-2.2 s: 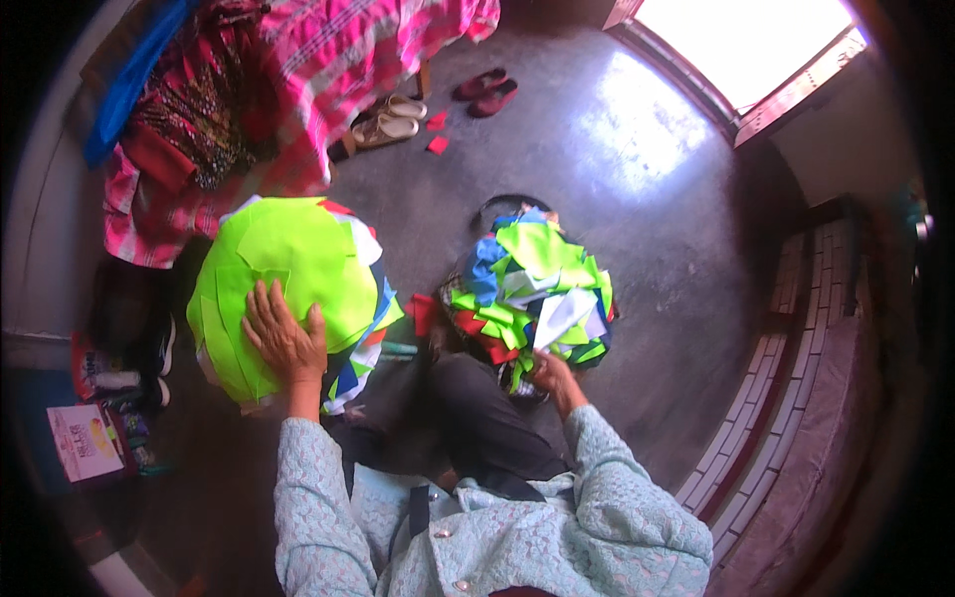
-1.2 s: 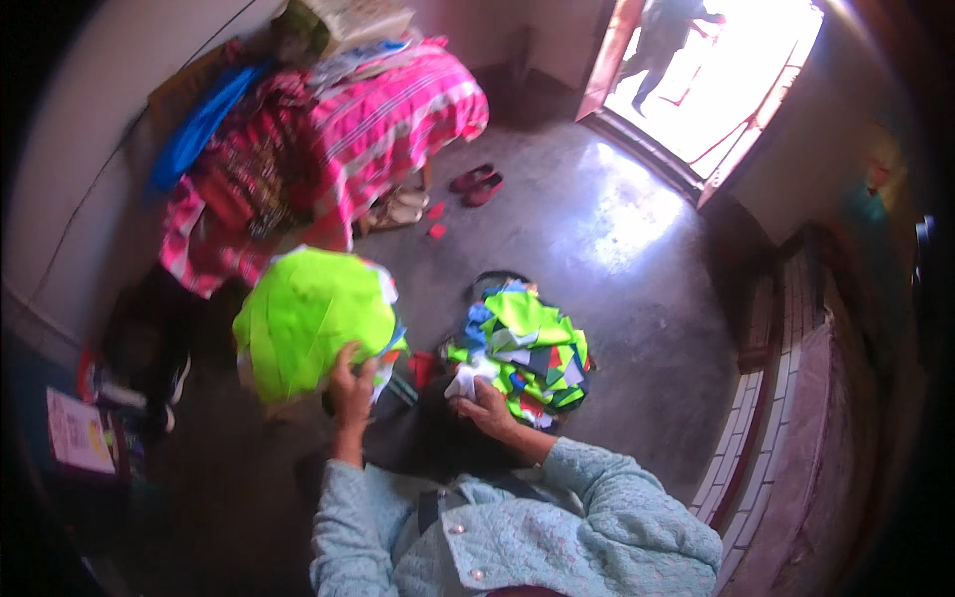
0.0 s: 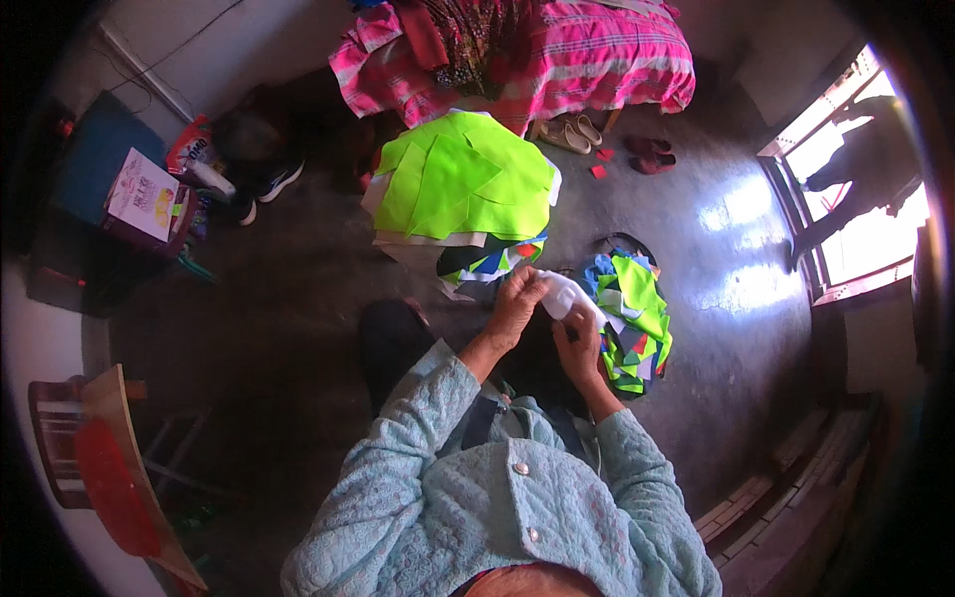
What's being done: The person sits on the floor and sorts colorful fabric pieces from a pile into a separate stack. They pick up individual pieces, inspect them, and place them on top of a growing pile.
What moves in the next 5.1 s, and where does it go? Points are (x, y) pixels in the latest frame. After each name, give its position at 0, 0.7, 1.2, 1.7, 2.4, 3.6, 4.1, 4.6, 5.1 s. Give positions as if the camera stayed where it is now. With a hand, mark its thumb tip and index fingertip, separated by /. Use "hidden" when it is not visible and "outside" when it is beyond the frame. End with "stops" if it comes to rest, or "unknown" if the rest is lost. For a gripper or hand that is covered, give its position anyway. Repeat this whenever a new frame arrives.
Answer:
white fabric piece: (567, 297) (519, 259) (476, 266) (431, 125) (445, 202) (412, 193) stops
left hand: (548, 282)/(549, 279) (485, 238)/(498, 224) (409, 241)/(412, 227) (360, 133)/(364, 115) (411, 227)/(401, 208) (502, 201)/(488, 168) stops
right hand: (556, 324)/(567, 313) (522, 307)/(568, 266) (547, 273)/(543, 254) (521, 121)/(515, 103) (530, 327)/(530, 300) (538, 341)/(540, 316) (606, 310)/(614, 301) (596, 313)/(610, 300) (622, 292)/(641, 287)

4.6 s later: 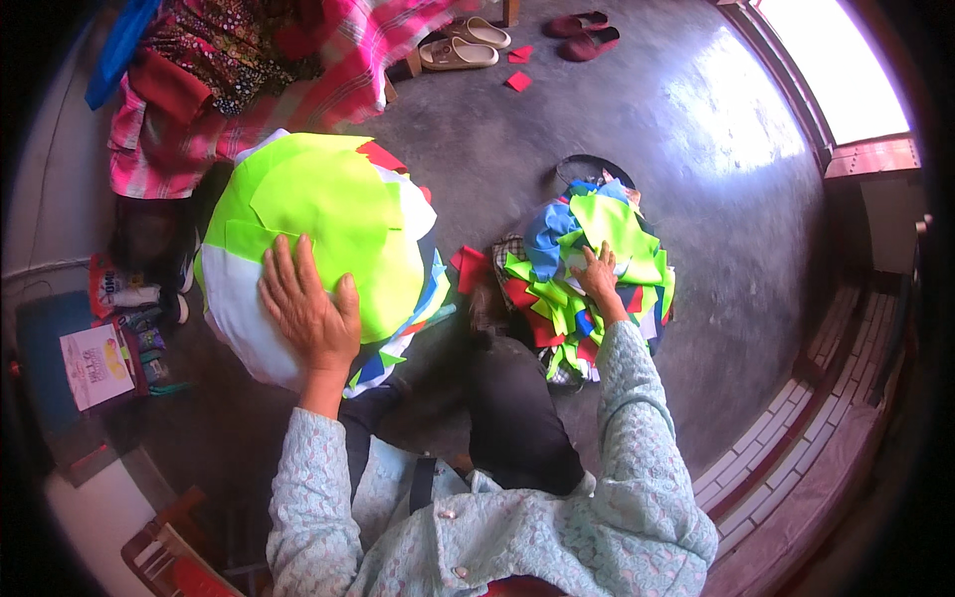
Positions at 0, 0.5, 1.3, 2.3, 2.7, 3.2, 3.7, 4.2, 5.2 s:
neon green fabric piece: (609, 228) (607, 227) (549, 206) (326, 261) (345, 257) (355, 250) (363, 253) stops
left hand: (348, 275)/(303, 238) (354, 271)/(305, 237) (301, 267)/(276, 238) (299, 286)/(321, 266) (289, 251)/(280, 220) (312, 284)/(285, 255) (309, 284)/(284, 262) (285, 255)/(276, 234) (323, 231)/(284, 203)
right hand: (570, 272)/(583, 247) (593, 253)/(618, 234) (569, 343)/(582, 227) (378, 375)/(346, 330) (402, 343)/(377, 291) (426, 344)/(400, 300) (466, 384)/(460, 353) (459, 385)/(455, 366) (454, 395)/(453, 372)

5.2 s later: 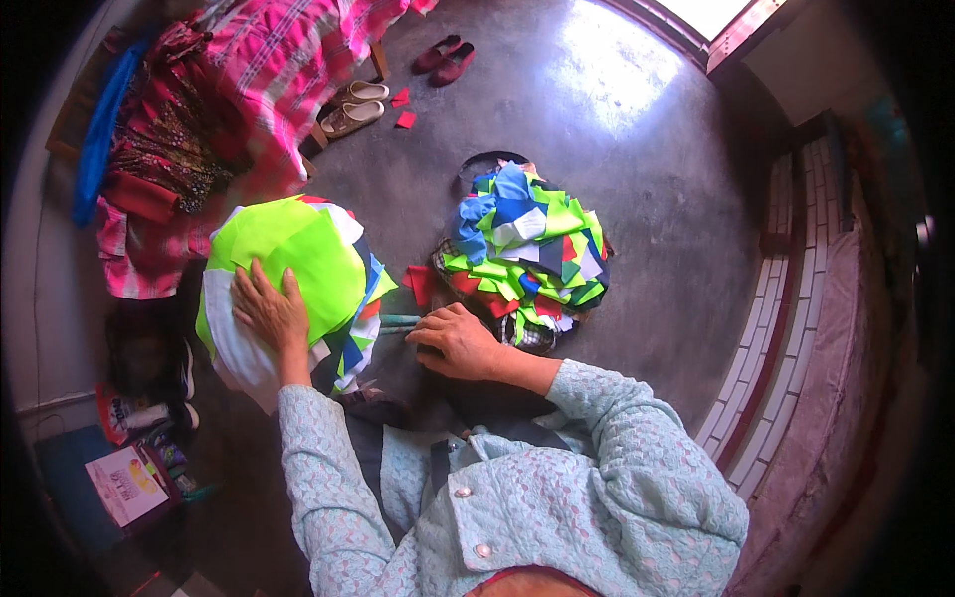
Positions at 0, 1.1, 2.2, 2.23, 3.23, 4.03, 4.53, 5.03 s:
right hand: (422, 359)/(415, 341) (449, 370)/(439, 317) (442, 365)/(433, 318) stops

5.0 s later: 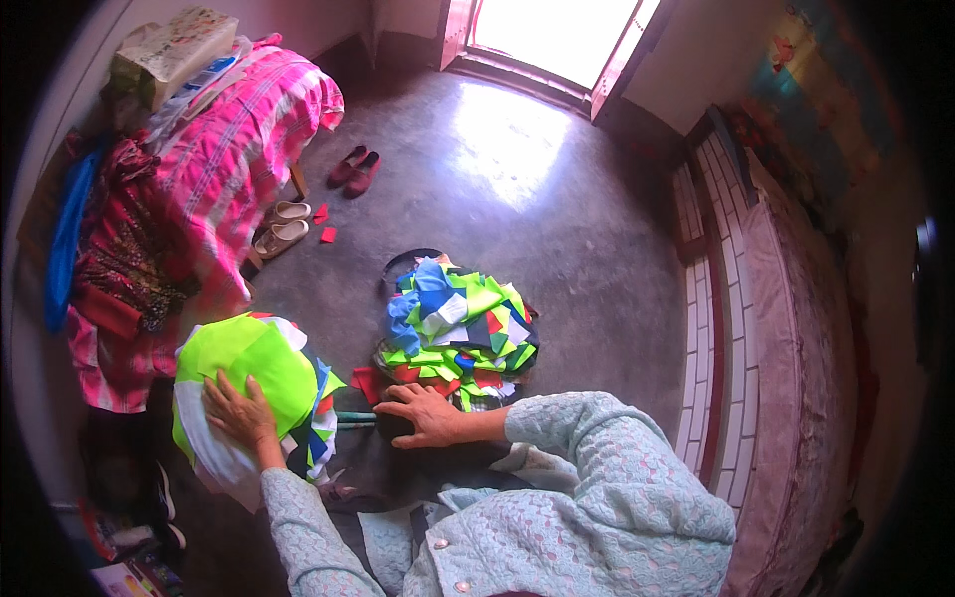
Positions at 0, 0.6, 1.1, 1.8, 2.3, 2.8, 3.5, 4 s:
left hand: (246, 381)/(216, 373) (253, 380)/(220, 372) (256, 377)/(222, 371) (263, 372)/(227, 368) (240, 423)/(210, 419) (317, 499)/(308, 503) (311, 502)/(308, 507) (309, 503)/(308, 509)

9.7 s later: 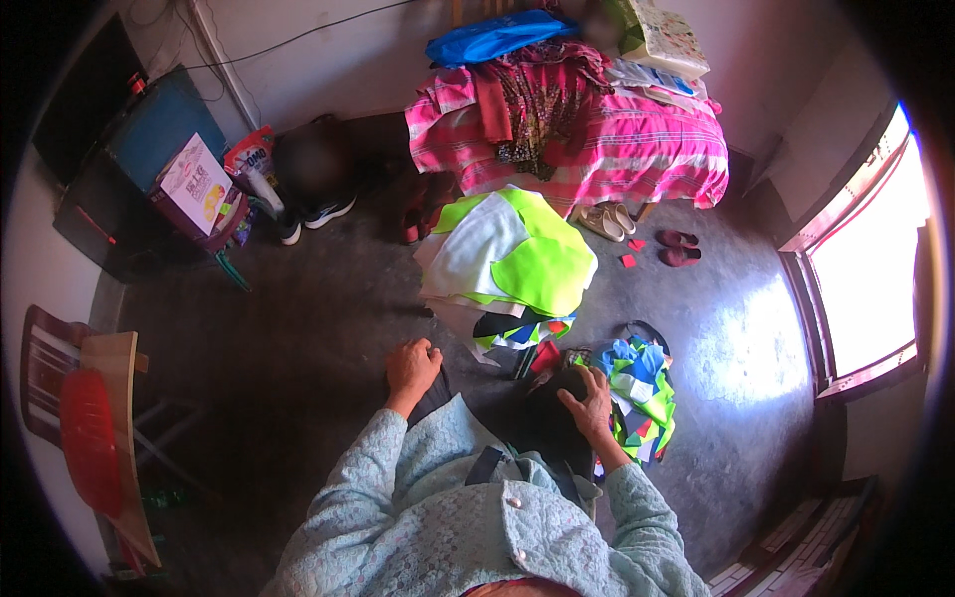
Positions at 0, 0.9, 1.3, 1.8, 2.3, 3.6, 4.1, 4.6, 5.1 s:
left hand: (436, 352)/(428, 350) (436, 350)/(428, 348) (436, 351)/(428, 349) (436, 351)/(428, 349) (437, 351)/(429, 349) (441, 335)/(432, 333) (440, 279)/(425, 271) (429, 272)/(421, 272) (422, 271)/(416, 268)

